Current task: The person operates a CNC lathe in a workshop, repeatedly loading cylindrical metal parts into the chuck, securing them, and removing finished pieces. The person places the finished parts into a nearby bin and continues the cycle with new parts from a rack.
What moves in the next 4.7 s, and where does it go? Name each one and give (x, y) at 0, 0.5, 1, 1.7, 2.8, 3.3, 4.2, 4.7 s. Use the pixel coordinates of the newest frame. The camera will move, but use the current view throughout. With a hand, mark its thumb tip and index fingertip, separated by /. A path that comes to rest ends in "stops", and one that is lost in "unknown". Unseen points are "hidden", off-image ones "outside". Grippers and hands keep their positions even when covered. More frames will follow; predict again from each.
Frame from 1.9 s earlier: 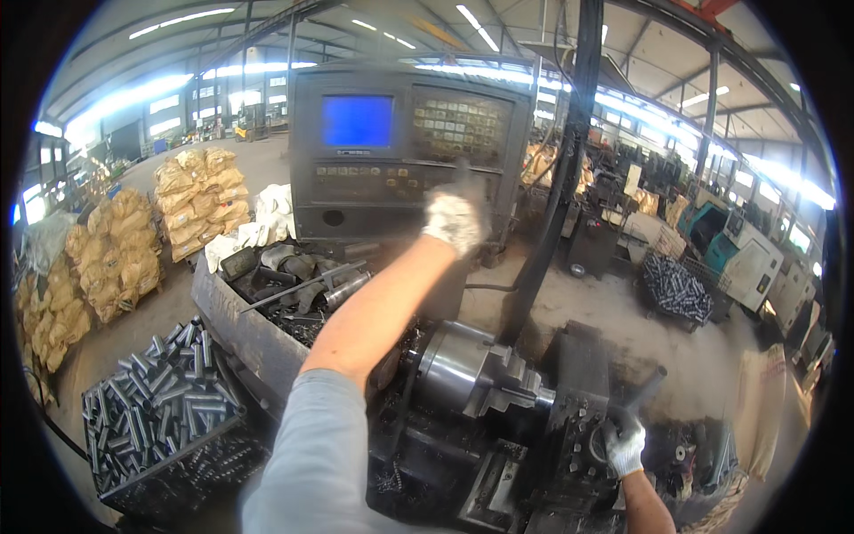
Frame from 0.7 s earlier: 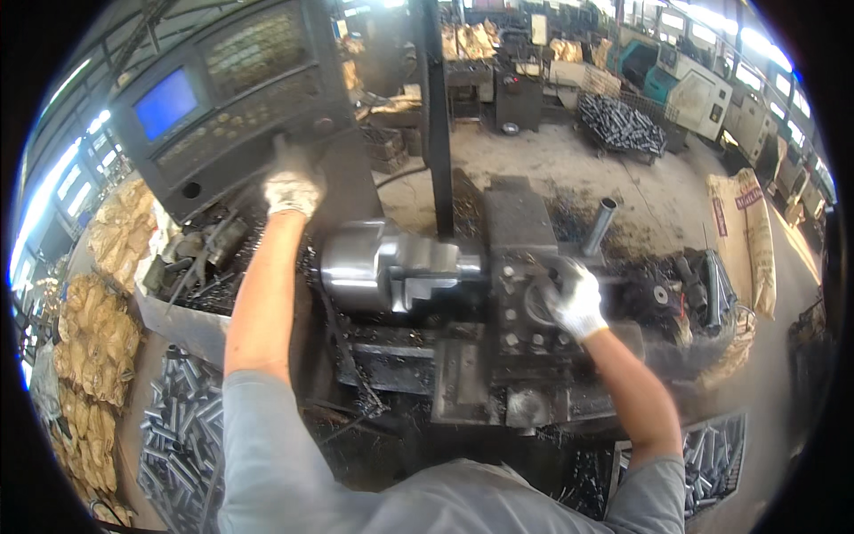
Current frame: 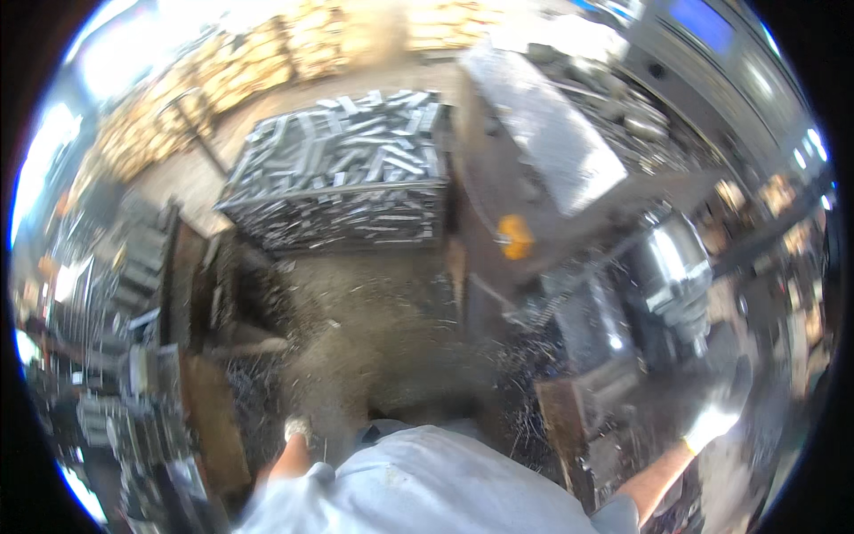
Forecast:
steel tube: hidden (127, 471) (127, 471) (127, 471) hidden (140, 477) (92, 451) (177, 488)
steel tube: hidden (98, 406) (98, 406) (98, 406) (94, 457) (162, 501) (170, 457) (158, 475)
split metal sleeve: hidden hidden hidden hidden hidden hidden (94, 439) (188, 481)
left hand: (307, 421)/(308, 420) (285, 533)/(284, 527) outside (311, 524)/(312, 520) (100, 451)/(85, 459) (162, 484)/(159, 491) (178, 458)/(168, 464) (181, 490)/(182, 486)
right hand: (732, 366)/(738, 360) (217, 375)/(208, 368) (110, 430)/(109, 437) (120, 438)/(128, 443) (89, 453)/(84, 451) (148, 469)/(144, 462) (103, 435)/(85, 424) (197, 490)/(190, 469)

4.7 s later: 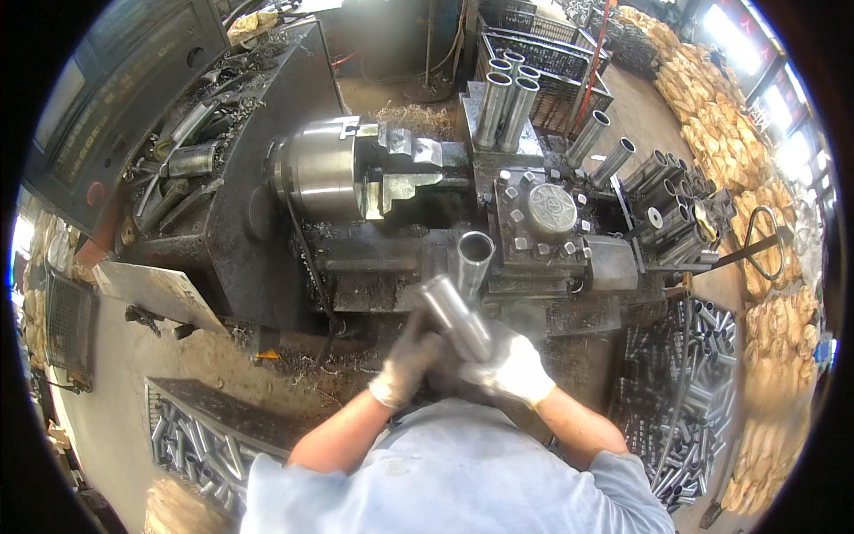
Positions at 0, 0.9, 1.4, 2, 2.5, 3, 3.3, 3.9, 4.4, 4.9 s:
steel tube: (458, 320) (547, 310) (545, 316) stops
steel tube: (471, 267) (471, 267) (384, 286) (452, 300) (474, 148) (453, 167) stops
split metal sleeve: (464, 331) (448, 302) (445, 304) (454, 308) (482, 148) hidden hidden hidden hidden hidden
left hand: (459, 338)/(445, 295) (463, 313)/(430, 256) (344, 263)/(376, 257) (437, 264)/(462, 275) (434, 233)/(422, 217) (270, 374)/(286, 374) (245, 373)/(261, 376) (197, 292)/(175, 282) (150, 153)/(120, 135) (366, 434)/(357, 430)
right hand: (460, 371)/(480, 334) (523, 326)/(529, 308) (448, 328)/(454, 315) (439, 341)/(447, 308) (511, 148)/(500, 130) (472, 194)/(476, 176) (449, 188)/(443, 165) (625, 212)/(625, 193) (620, 321)/(622, 305) (547, 320)/(545, 288)

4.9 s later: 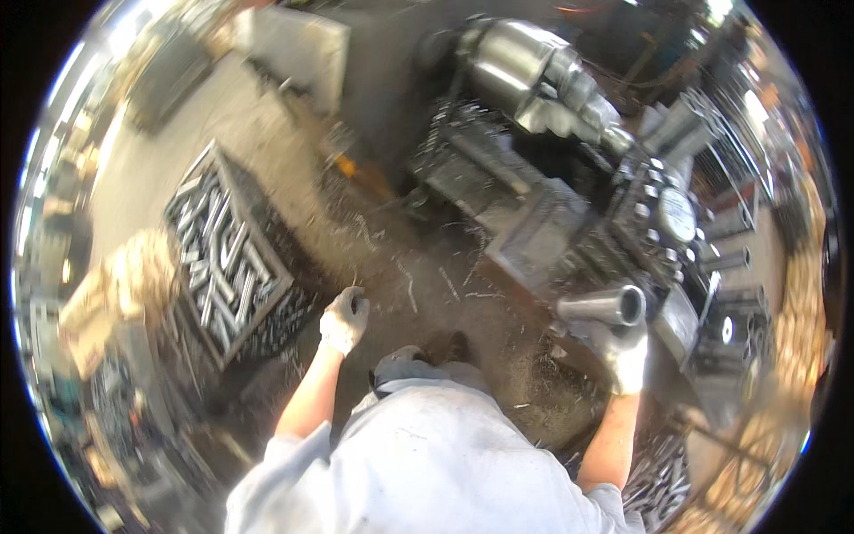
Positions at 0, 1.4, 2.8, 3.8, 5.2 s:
steel tube: hidden outside outside outside (151, 273)
steel tube: (603, 307) (209, 515) stops
left hand: (364, 301)/(359, 293) outside outside outside outside
right hand: (595, 325)/(614, 298) (226, 513)/(217, 507) outside outside (156, 275)/(162, 262)

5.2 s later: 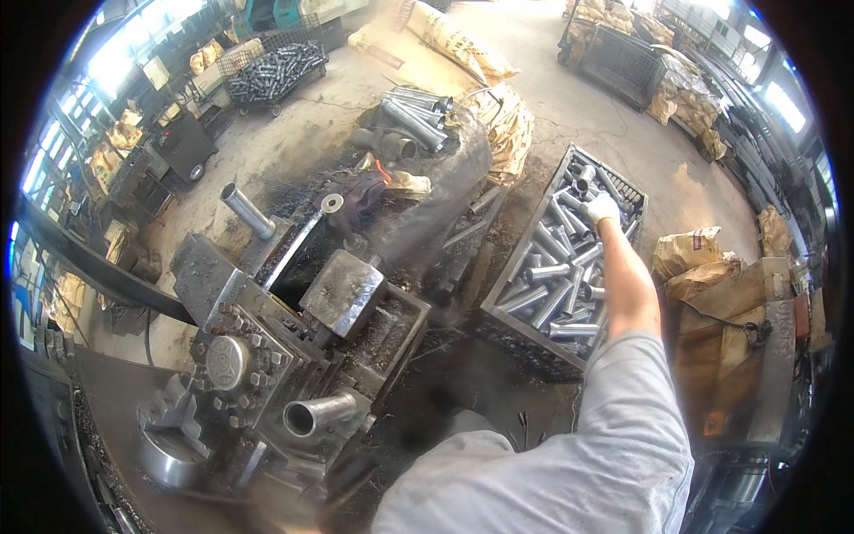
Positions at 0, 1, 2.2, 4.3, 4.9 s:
steel tube: (320, 414) (270, 505) (216, 353) hidden hidden
left hand: (282, 481)/(268, 470) (246, 485)/(263, 474) outside (696, 373)/(688, 360) (644, 454)/(656, 445)
right hand: (579, 203)/(590, 207) (319, 458)/(308, 435) (227, 360)/(221, 340) outside outside

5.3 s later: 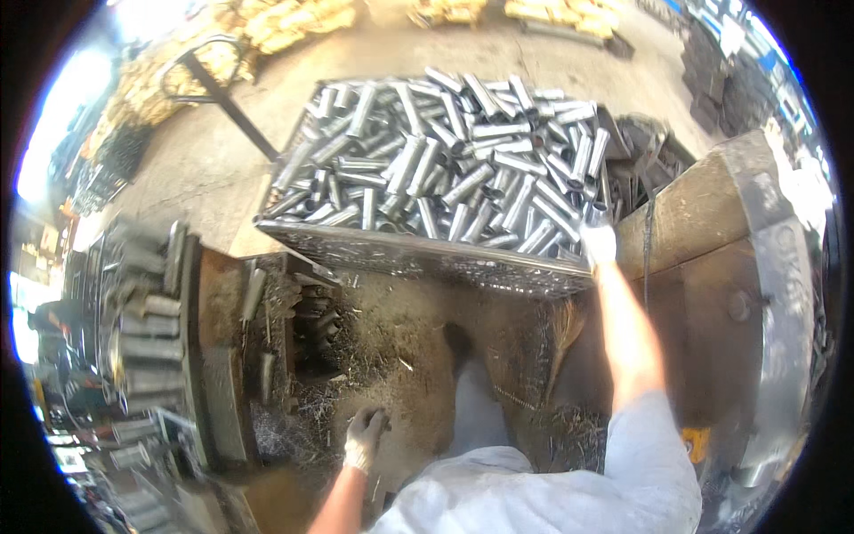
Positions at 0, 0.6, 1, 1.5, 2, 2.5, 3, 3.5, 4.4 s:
steel tube: (591, 220) (488, 200) (324, 382) outside outside outside stops
steel tube: hidden hidden (556, 194) (262, 409) outside stops
left hand: (380, 414)/(380, 412) (480, 221)/(472, 229) (358, 412)/(339, 405) outside outside outside outside outside outside
right hand: (573, 222)/(585, 229) (525, 230)/(526, 221) (546, 203)/(553, 193) (299, 403)/(258, 336) outside outside outside outside outside

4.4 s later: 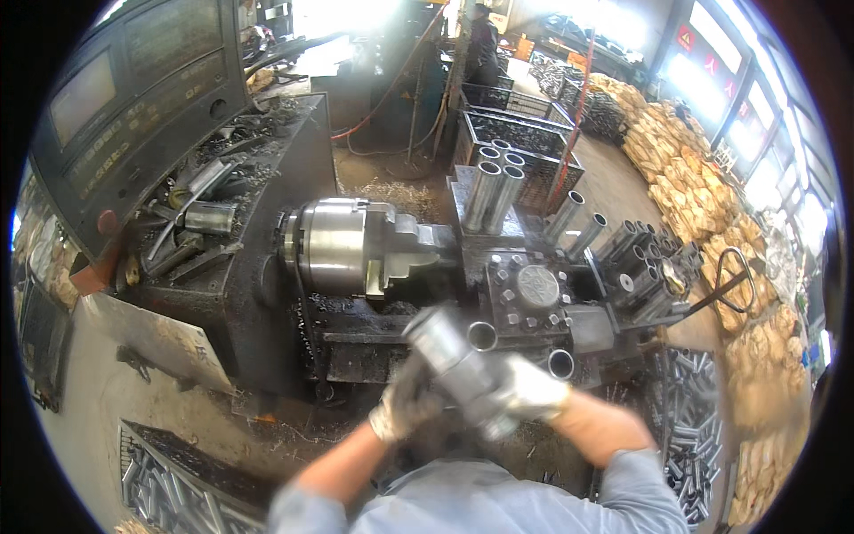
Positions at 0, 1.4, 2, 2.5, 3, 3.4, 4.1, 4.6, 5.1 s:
steel tube: (458, 371) (543, 374) (542, 374) (542, 374) (542, 374) (542, 374) (542, 374) (543, 377) outside
steel tube: (552, 364) (428, 422) (386, 395) (458, 228) (443, 257) (437, 242) (448, 248) (448, 248) hidden
split metal sleeve: (467, 379) (438, 382) (407, 378) (472, 228) hidden hidden hidden hidden hidden
left hand: (445, 405)/(442, 336) (379, 398)/(396, 392) (336, 372)/(384, 356) (420, 314)/(405, 297) (258, 437)/(276, 443) (236, 433)/(251, 440) (159, 197)/(138, 162) (413, 487)/(402, 484) outside
right hand: (466, 409)/(457, 389) (525, 401)/(524, 387) (412, 404)/(414, 382) (495, 247)/(478, 199) (457, 277)/(446, 247) (440, 264)/(429, 243) (602, 352)/(603, 334) (542, 389)/(543, 351) outside/(399, 524)

